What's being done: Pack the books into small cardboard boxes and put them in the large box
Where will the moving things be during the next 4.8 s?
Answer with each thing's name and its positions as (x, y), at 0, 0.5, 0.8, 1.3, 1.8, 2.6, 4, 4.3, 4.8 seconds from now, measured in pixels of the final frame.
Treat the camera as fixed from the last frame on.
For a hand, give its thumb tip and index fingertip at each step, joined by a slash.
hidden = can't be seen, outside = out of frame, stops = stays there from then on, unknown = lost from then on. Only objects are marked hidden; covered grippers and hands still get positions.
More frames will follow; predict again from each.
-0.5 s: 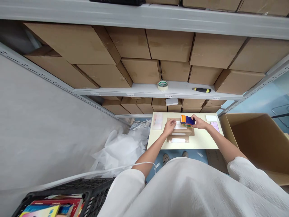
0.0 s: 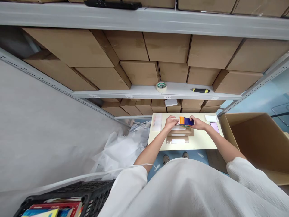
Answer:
blue and orange tape dispenser: (186, 121) (180, 122) (179, 122) (181, 122) (181, 122) (181, 122) (203, 124) (200, 125) (197, 123)
left hand: (180, 121)/(175, 118) (168, 122)/(163, 118) (159, 122)/(153, 119) (163, 125)/(158, 123) (168, 127)/(165, 124) (172, 130)/(173, 121) (172, 130)/(173, 120) (173, 130)/(174, 121) (176, 132)/(176, 122)
right hand: (191, 127)/(191, 121) (187, 127)/(185, 122) (186, 127)/(184, 122) (188, 126)/(186, 121) (188, 126)/(185, 121) (186, 126)/(184, 122) (211, 126)/(208, 124) (208, 125)/(202, 123) (201, 126)/(197, 121)

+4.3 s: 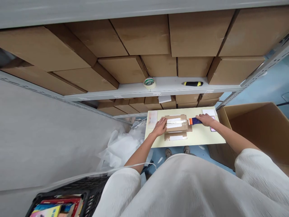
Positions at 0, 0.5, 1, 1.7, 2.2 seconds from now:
blue and orange tape dispenser: (196, 121) (192, 120) (190, 120) (190, 121) (192, 129)
right hand: (203, 121)/(198, 119) (196, 122)/(192, 117) (195, 120)/(190, 117) (192, 121)/(189, 117) (194, 130)/(190, 123)

